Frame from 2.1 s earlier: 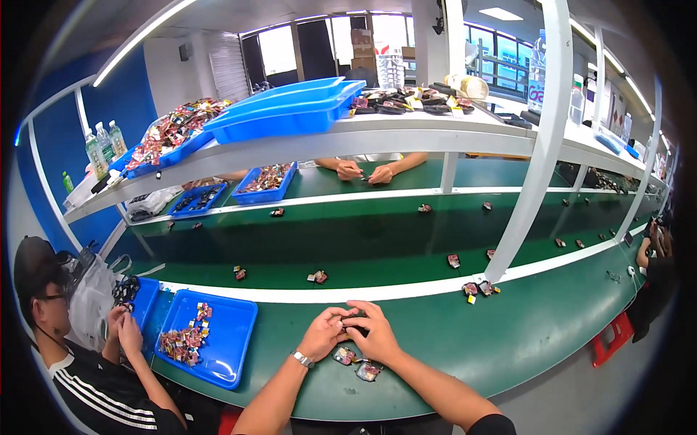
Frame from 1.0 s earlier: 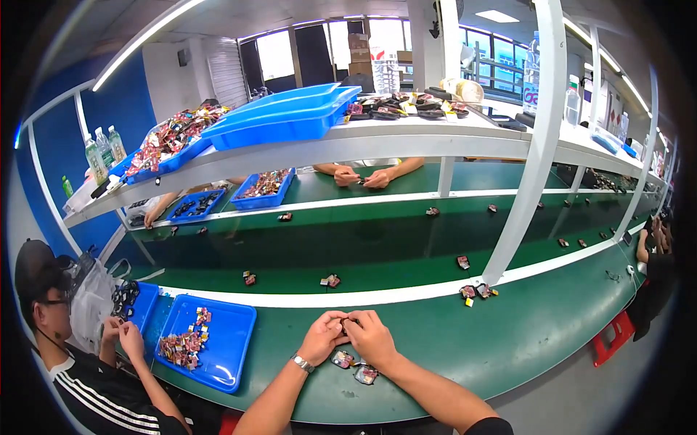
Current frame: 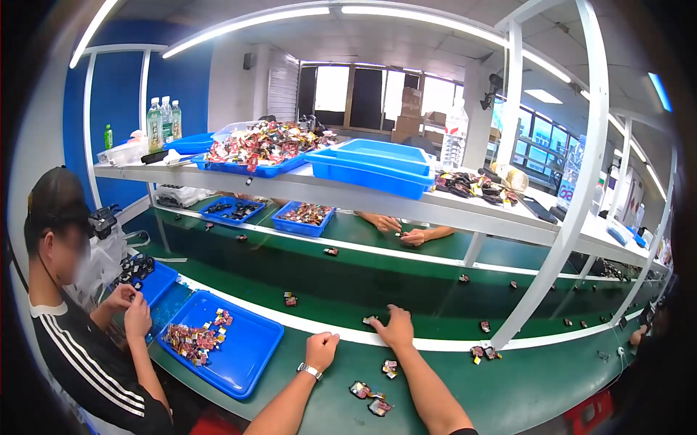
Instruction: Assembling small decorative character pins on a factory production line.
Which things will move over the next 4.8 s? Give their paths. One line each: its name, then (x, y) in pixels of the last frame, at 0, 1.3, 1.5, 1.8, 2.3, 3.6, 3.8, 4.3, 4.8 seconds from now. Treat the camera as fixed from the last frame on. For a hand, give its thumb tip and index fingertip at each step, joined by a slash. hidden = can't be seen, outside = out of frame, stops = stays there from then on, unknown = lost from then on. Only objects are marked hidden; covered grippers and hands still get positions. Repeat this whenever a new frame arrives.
small black shell with red and yellow parts: (370, 321) (377, 355) (375, 355) (377, 357) (378, 357) (381, 359) (376, 356) stops
left hand: (337, 335)/(327, 348) (364, 355)/(369, 346) (361, 354)/(366, 347) (363, 356)/(369, 348) (364, 362)/(370, 349) (361, 359)/(367, 351) stops
right hand: (374, 321)/(391, 306) (374, 358)/(373, 350) (373, 359)/(371, 351) (374, 362)/(374, 357) (372, 363)/(372, 359) (370, 365)/(369, 357) (365, 365)/(363, 357) (365, 364)/(363, 356) (369, 360)/(370, 355)

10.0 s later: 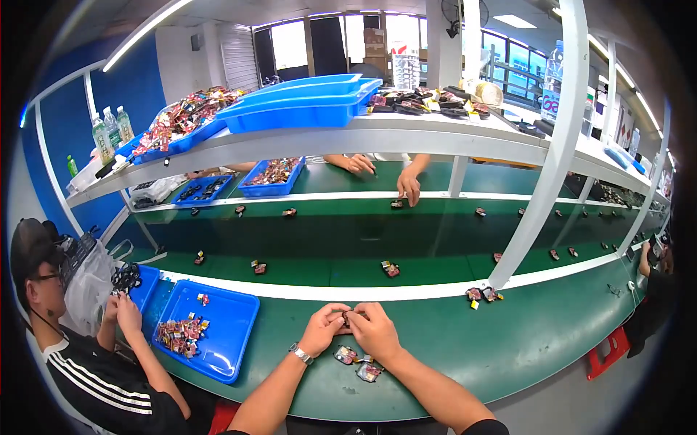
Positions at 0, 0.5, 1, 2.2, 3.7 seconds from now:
small black shell with red and yellow parts: (346, 319) (355, 317) (353, 319) (446, 267) (358, 321)
right hand: (353, 321)/(351, 315) (354, 318)/(354, 308) (352, 316)/(353, 309) (444, 261)/(454, 254) (359, 329)/(357, 305)

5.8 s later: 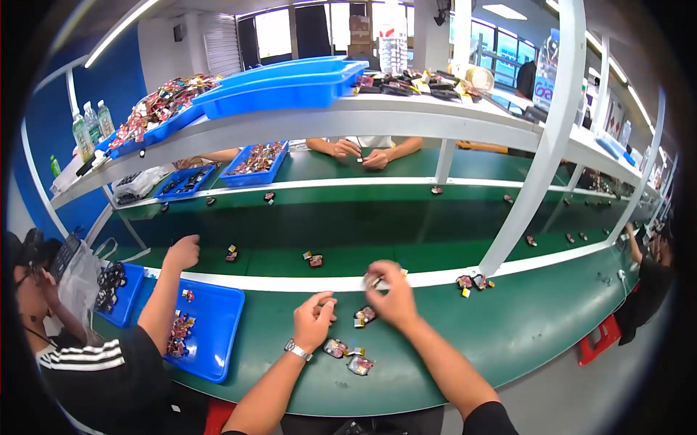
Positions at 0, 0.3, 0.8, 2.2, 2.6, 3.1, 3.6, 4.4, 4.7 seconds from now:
small black shell with red and yellow parts: (377, 283) (431, 245) (500, 249) stops
small black shell with red and yellow parts: (398, 275) (398, 275) (364, 316) (354, 322) (358, 325) (367, 323) (372, 325) (375, 320) (378, 318)
left hand: (330, 302)/(332, 296) (330, 300)/(332, 295) (343, 304)/(348, 293) (342, 311)/(348, 301) (345, 318)/(351, 301) (341, 311)/(348, 303) (340, 314)/(341, 309) (339, 314)/(345, 304) (340, 313)/(345, 304)
right hand: (374, 284)/(377, 270) (427, 249)/(436, 233) (365, 303)/(375, 283) (356, 319)/(354, 313) (354, 319)/(353, 315) (351, 323)/(349, 318) stops

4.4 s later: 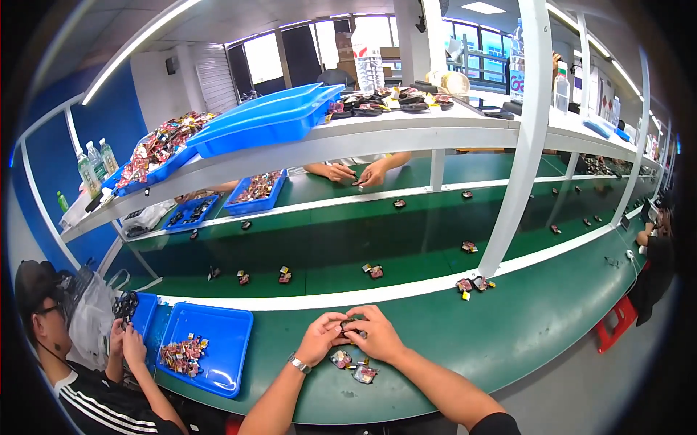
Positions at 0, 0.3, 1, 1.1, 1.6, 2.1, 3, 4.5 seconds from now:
small black shell with red and yellow parts: (352, 325) (355, 323) (350, 325) (351, 325) (349, 321) (336, 323) (336, 323) (450, 246)
right hand: (349, 334)/(347, 329) (349, 334)/(345, 326) (345, 335)/(341, 326) (347, 334)/(342, 324) (343, 334)/(338, 322) (349, 326)/(347, 320) (354, 331)/(348, 321) (450, 250)/(453, 245)

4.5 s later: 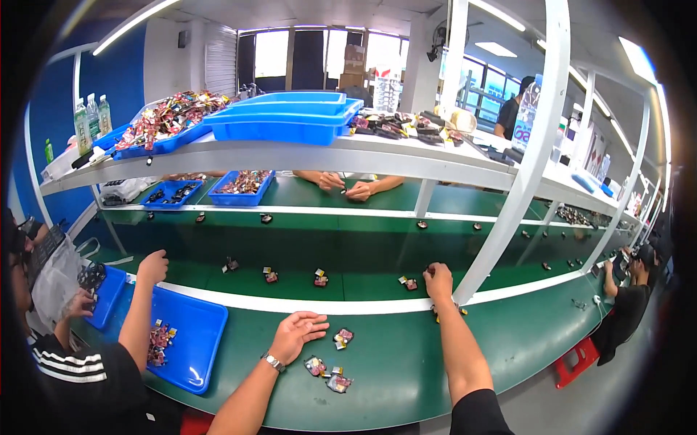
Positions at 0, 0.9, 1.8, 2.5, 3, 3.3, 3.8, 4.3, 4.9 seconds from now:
small black shell with red and yellow parts: (431, 270) (461, 278) (461, 278) (461, 278) (461, 278) (461, 278) (461, 278) hidden hidden
small black shell with red and yellow parts: (409, 283) (323, 345) (332, 337) (343, 338) (347, 336) (350, 334) (357, 329) (348, 329) (344, 329)
left hand: (310, 323)/(315, 315) (312, 324)/(326, 329) (317, 337)/(323, 324) (316, 337)/(323, 326) (314, 335)/(320, 327) stops
right hand: (425, 274)/(429, 270) (337, 341)/(331, 318) (331, 342)/(330, 336) (326, 341)/(323, 337) (324, 342)/(321, 336) (321, 342)/(317, 335) (319, 341)/(314, 333) (323, 337)/(321, 331) (324, 337)/(321, 330)

